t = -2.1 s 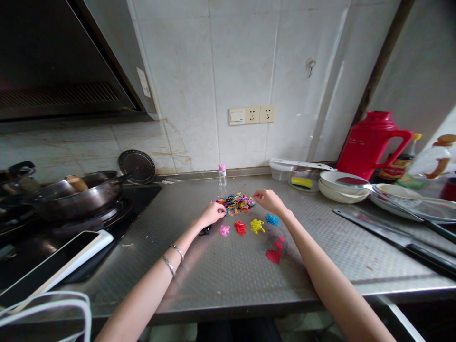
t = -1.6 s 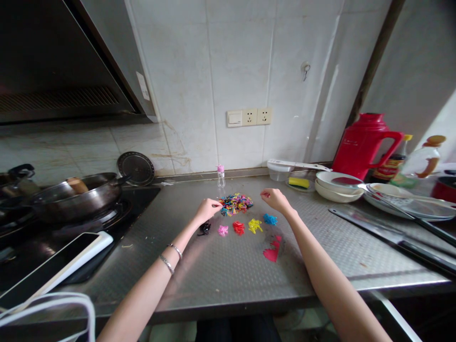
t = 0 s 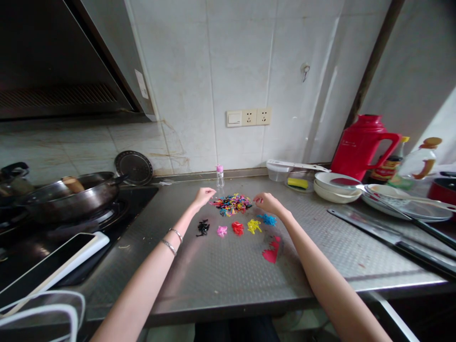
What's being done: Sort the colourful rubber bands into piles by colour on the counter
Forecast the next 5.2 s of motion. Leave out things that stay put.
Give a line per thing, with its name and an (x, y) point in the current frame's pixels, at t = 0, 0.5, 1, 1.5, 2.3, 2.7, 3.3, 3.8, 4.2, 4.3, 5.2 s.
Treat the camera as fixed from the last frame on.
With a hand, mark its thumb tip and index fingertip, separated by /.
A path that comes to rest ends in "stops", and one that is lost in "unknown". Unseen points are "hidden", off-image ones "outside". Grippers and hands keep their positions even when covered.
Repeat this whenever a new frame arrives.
black rubber band: hidden hidden (247, 200) (249, 196) (214, 210) hidden hidden hidden hidden hidden hidden
black rubber band: hidden hidden hidden hidden hidden hidden (223, 214) (220, 213) (209, 214) (206, 218) hidden
left hand: (217, 192)/(218, 193) (210, 199)/(210, 200) (207, 200)/(208, 202) (206, 201)/(208, 202) (209, 199)/(211, 201) (209, 199)/(211, 201) (225, 215)/(222, 215) (220, 213)/(220, 215) (208, 213)/(208, 214) (206, 217)/(205, 218) (218, 202)/(216, 205)
right hand: (259, 204)/(254, 202) (254, 206)/(248, 203) (253, 204)/(247, 201) (255, 204)/(249, 196) (221, 212)/(212, 205) unknown

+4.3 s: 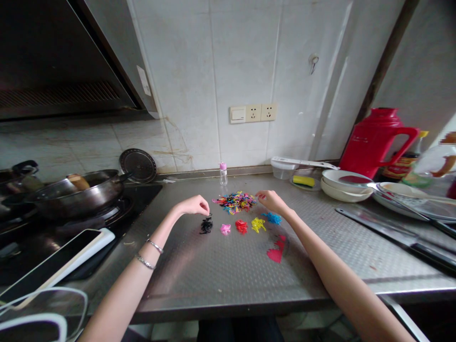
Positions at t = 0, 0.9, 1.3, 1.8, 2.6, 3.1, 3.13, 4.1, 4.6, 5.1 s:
red rubber band: hidden hidden (246, 208) (242, 210) (242, 220) hidden hidden hidden hidden hidden
left hand: (209, 215)/(209, 215) (222, 200)/(219, 203) (223, 197)/(221, 202) (226, 201)/(225, 205) (226, 204)/(226, 206) (226, 204)/(226, 206) (226, 204)/(226, 207) (238, 208)/(241, 209) (238, 205)/(240, 207) (236, 216)/(237, 216)
right hand: (261, 199)/(255, 198) (250, 209)/(248, 209) (248, 211)/(246, 211) (247, 212)/(246, 215) (245, 222)/(243, 224) (252, 209)/(250, 210) (253, 207)/(251, 208) (260, 203)/(257, 204) (260, 203)/(257, 204) (253, 208)/(254, 209)

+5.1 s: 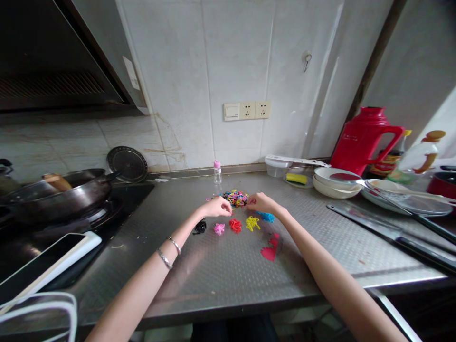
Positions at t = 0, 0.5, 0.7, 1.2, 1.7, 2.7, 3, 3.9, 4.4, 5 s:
pink rubber band: hidden hidden hidden hidden hidden hidden hidden hidden (220, 204) (219, 222)
left hand: (230, 215)/(231, 216) (232, 215)/(230, 218) (230, 210)/(229, 214) (222, 201)/(222, 205) (222, 202)/(222, 204) (224, 211)/(225, 210) (224, 210)/(225, 209) (225, 210)/(226, 212) (222, 207)/(221, 208) (219, 223)/(219, 225)

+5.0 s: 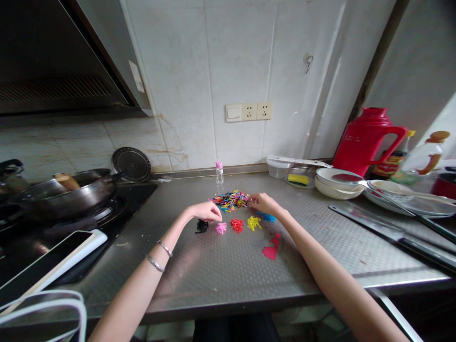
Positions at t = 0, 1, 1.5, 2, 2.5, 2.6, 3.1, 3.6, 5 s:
pink rubber band: hidden (239, 204) (224, 220) hidden hidden hidden hidden hidden hidden
left hand: (221, 223)/(221, 224) (219, 208)/(218, 212) (219, 207)/(219, 211) (220, 208)/(219, 212) (225, 207)/(226, 207) (228, 207)/(229, 207) (231, 209)/(231, 210) (229, 204)/(229, 204) (219, 213)/(216, 217)
right hand: (252, 204)/(248, 202) (244, 206)/(241, 208) (228, 223)/(225, 223) (235, 208)/(233, 210) (252, 198)/(250, 198) (252, 198)/(250, 198) (253, 198)/(251, 198) (252, 198)/(250, 198) (235, 208)/(234, 208)

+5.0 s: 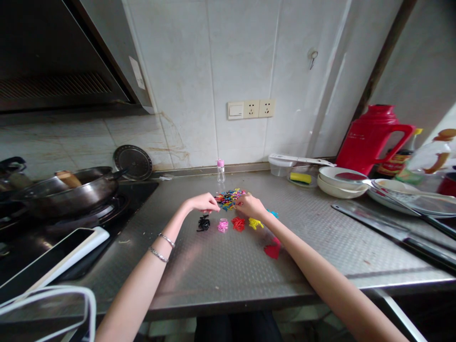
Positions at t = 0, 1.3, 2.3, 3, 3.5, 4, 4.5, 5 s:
pink rubber band: (237, 204) (223, 220) hidden hidden hidden hidden hidden hidden
pink rubber band: hidden hidden (212, 199) (214, 199) (223, 219) hidden hidden hidden
left hand: (221, 211)/(217, 215) (212, 199)/(212, 202) (210, 200)/(212, 198) (215, 200)/(213, 202) (225, 219)/(222, 219) (223, 206)/(225, 207) (224, 204)/(224, 204) (225, 201)/(224, 205)
right hand: (236, 206)/(236, 207) (226, 222)/(223, 223) (256, 195)/(253, 196) (255, 196)/(253, 198) (253, 199)/(251, 200) (244, 205)/(240, 207) (241, 207)/(236, 206) (246, 201)/(241, 201)

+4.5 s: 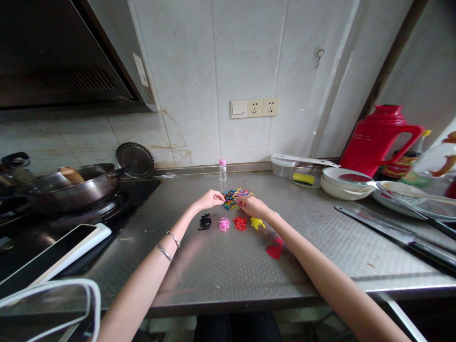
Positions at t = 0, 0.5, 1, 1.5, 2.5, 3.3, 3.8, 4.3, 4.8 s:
yellow rubber band: hidden (244, 198) (256, 211) hidden hidden hidden hidden hidden hidden
yellow rubber band: hidden hidden hidden hidden hidden (244, 197) (256, 213) hidden hidden
left hand: (226, 203)/(226, 204) (227, 200)/(225, 204) (227, 202)/(225, 206) (226, 203)/(224, 207) (242, 201)/(242, 200) (246, 197)/(246, 198) (255, 213)/(255, 215) (251, 199)/(248, 207) (217, 189)/(220, 193)
right hand: (243, 206)/(237, 206) (248, 200)/(243, 201) (261, 211)/(255, 212) (257, 207)/(250, 209) (264, 199)/(260, 199) (265, 200)/(259, 200) (265, 201)/(260, 201) (265, 199)/(260, 199) (256, 201)/(255, 200)

